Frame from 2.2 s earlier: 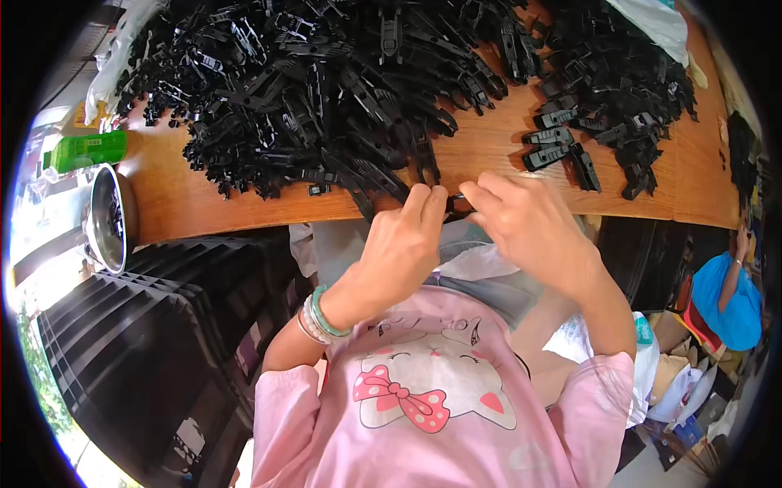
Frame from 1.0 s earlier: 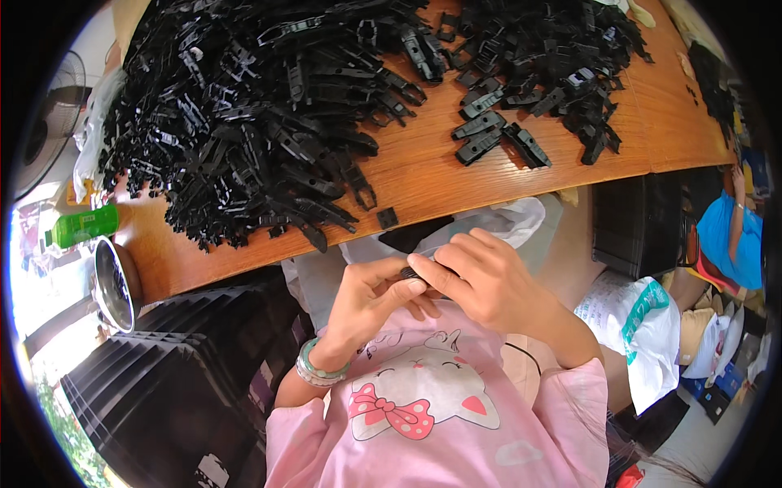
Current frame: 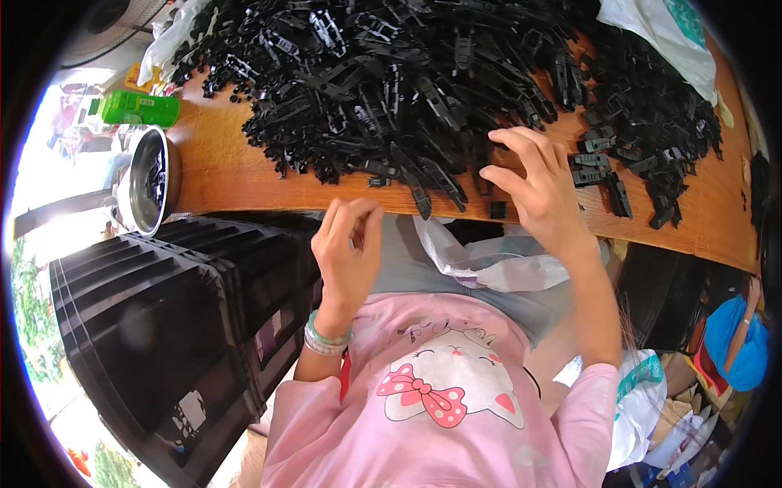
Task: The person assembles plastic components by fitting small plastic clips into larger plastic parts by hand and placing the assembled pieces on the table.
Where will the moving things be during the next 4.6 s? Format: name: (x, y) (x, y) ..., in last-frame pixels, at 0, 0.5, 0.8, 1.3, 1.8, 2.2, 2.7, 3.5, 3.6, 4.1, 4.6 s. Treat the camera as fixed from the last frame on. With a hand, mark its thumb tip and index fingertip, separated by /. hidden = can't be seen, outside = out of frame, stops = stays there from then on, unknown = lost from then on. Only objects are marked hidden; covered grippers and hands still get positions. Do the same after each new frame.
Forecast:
black plastic buckle lever: (481, 168) (468, 164) (483, 146) (614, 165) (588, 204) (525, 218) (513, 213) (534, 256) (528, 263) (496, 250) hidden
small black plastic clip: hidden (366, 191) (357, 192) (375, 194) (443, 202) (495, 210) (497, 227) (498, 261) (496, 270) hidden hidden
left hand: (374, 211)/(372, 205) (369, 197)/(364, 186) (366, 202)/(352, 195) (385, 201)/(366, 202) (499, 224)/(488, 222) (489, 222)/(494, 198) (482, 229)/(493, 209) (497, 246)/(534, 261) (494, 244)/(526, 263) (495, 257)/(496, 264) (350, 195)/(350, 190)
right hand: (513, 184)/(496, 170) (497, 172)/(484, 171) (489, 162)/(487, 160) (621, 183)/(621, 152) (586, 223)/(589, 176) (518, 237)/(525, 202) (522, 236)/(529, 216) (531, 268)/(528, 234) (527, 274)/(523, 241) (510, 268)/(505, 235) (478, 175)/(482, 163)

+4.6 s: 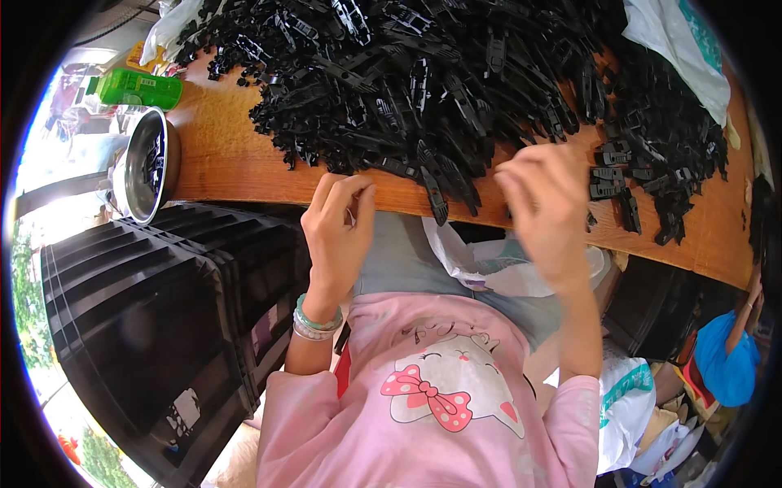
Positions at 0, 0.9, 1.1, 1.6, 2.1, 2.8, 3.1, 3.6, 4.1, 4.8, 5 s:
black plastic buckle lever: hidden (465, 185) (463, 188) (606, 171) (629, 243) (556, 232) (539, 221) (541, 224) (536, 217) (549, 264) (535, 269)
small black plastic clip: hidden (344, 172) (336, 177) (427, 215) (438, 265) (518, 210) (521, 213) (523, 216) (522, 234) (519, 267) (516, 265)
left hand: (367, 188)/(368, 183) (351, 176)/(339, 167) (338, 185)/(327, 177) (429, 220)/(418, 202) (431, 268)/(432, 257) (513, 223)/(517, 202) (510, 225)/(520, 203) (506, 226)/(519, 204) (506, 226)/(522, 203) (525, 250)/(540, 269) (521, 281)/(528, 286)
right hand: (503, 180)/(509, 168) (453, 184)/(457, 168) (450, 185)/(453, 172) (621, 187)/(620, 157) (641, 257)/(637, 211) (551, 244)/(561, 215) (543, 240)/(551, 210) (549, 245)/(553, 213) (547, 237)/(549, 208) (545, 276)/(552, 243) (531, 283)/(534, 249)

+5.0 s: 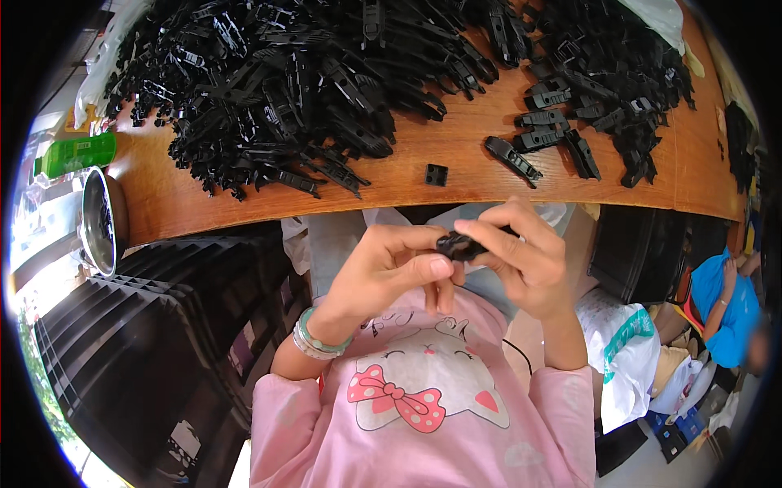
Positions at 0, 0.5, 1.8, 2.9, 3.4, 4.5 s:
black plastic buckle lever: (467, 245) (462, 264) hidden hidden (518, 199) (516, 136)
left hand: (449, 263)/(464, 264) (438, 280)/(465, 271) (311, 224)/(317, 222) (265, 303)/(251, 291) (401, 258)/(402, 244) (276, 197)/(265, 205)
right hand: (471, 260)/(459, 223) (464, 286)/(450, 250) (436, 219)/(435, 209) (384, 276)/(380, 268) (491, 217)/(495, 209) (519, 166)/(521, 146)

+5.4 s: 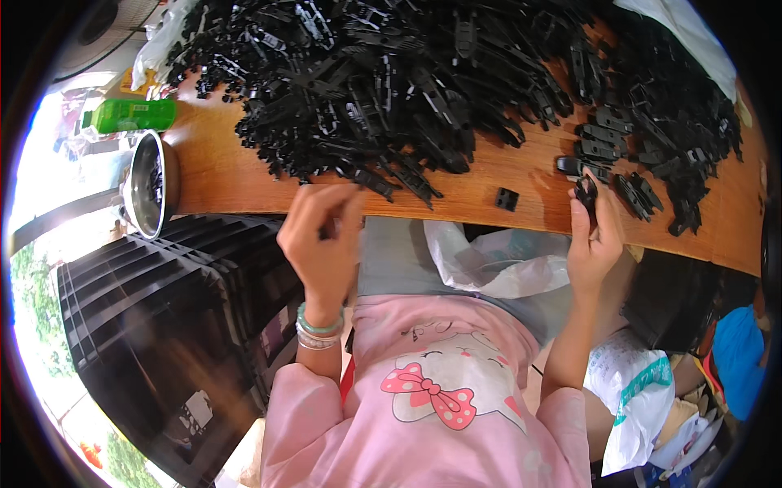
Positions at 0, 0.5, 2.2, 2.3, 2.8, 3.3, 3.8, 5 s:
black plastic buckle lever: (588, 200) (569, 225) (533, 266) (530, 267) (519, 282) (507, 282) (502, 294) (584, 186)
small black plastic clip: hidden (511, 203) (502, 268) (499, 270) hidden hidden hidden hidden
left hand: (355, 193)/(351, 189) (499, 222)/(508, 203) (499, 264)/(513, 258) (496, 270)/(511, 263) (496, 299)/(493, 290) (493, 282)/(485, 284) (482, 301)/(483, 289) (338, 180)/(332, 168)
right hand: (575, 200)/(584, 172) (564, 227)/(572, 195) (540, 276)/(539, 238) (539, 279)/(537, 242) (527, 299)/(515, 267) (513, 303)/(512, 266) (505, 310)/(504, 275) (405, 185)/(413, 181)

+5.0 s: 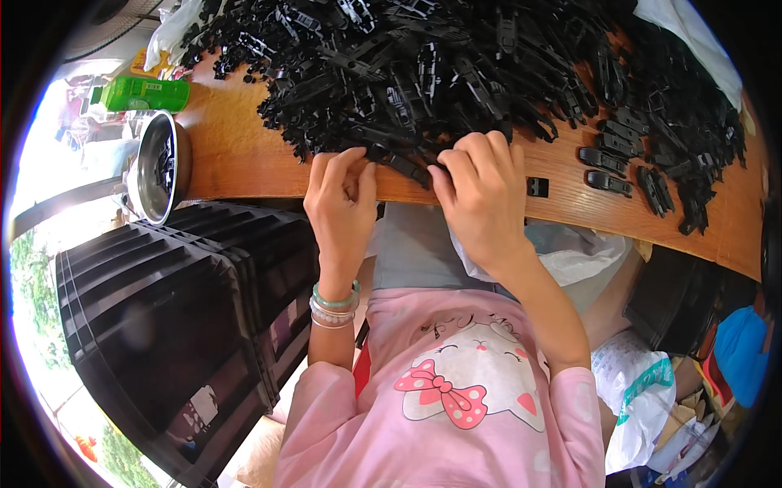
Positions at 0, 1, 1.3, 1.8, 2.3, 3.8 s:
black plastic buckle lever: (437, 165) (609, 207) (604, 196) (561, 205) (551, 202) (536, 254)
small black plastic clip: hidden (458, 164) (510, 188) (533, 196) (535, 198) hidden
left hand: (365, 166)/(360, 153) (449, 172)/(447, 157) (504, 195)/(501, 176) (527, 207)/(537, 184) (530, 209)/(540, 187) (520, 244)/(518, 253)
right hand: (436, 174)/(446, 169) (630, 207)/(621, 172) (603, 211)/(608, 175) (561, 224)/(568, 186) (565, 222)/(564, 187) (681, 158)/(681, 152)

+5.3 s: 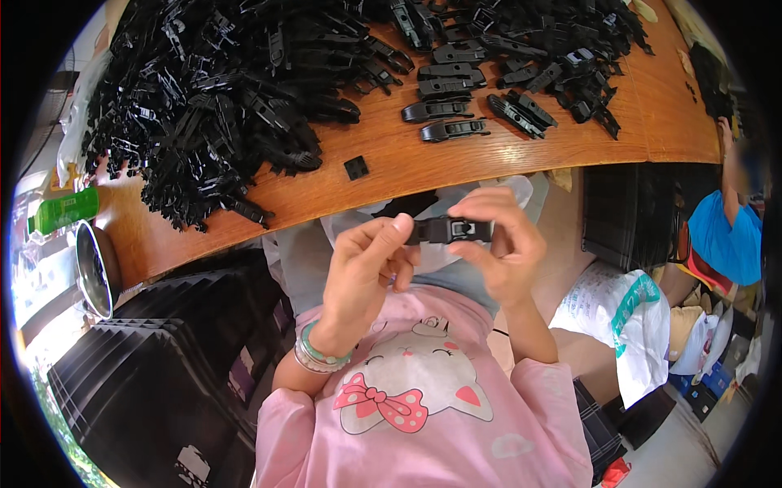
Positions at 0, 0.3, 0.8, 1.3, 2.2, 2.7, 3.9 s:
black plastic buckle lever: (422, 232) (405, 240) (427, 229) hidden hidden hidden hidden
black plastic buckle cover: (468, 229) (450, 242) (433, 230) hidden hidden hidden hidden
black plastic buckle lever: hidden hidden hidden (306, 152) (442, 188) (405, 171) (384, 166)
small black plastic clip: hidden hidden hidden hidden (342, 173) (368, 174) (367, 170)
left hand: (397, 216)/(413, 244) (432, 241)/(432, 247) (330, 227)/(325, 226) (228, 225)/(223, 219) (342, 182)/(328, 173) (371, 186)/(364, 163) (370, 182)/(369, 158)
right hand: (440, 252)/(463, 211) (426, 262)/(439, 234) (431, 247)/(425, 222) (307, 163)/(312, 153) (434, 197)/(436, 169) (413, 188)/(402, 153) (401, 177)/(392, 152)

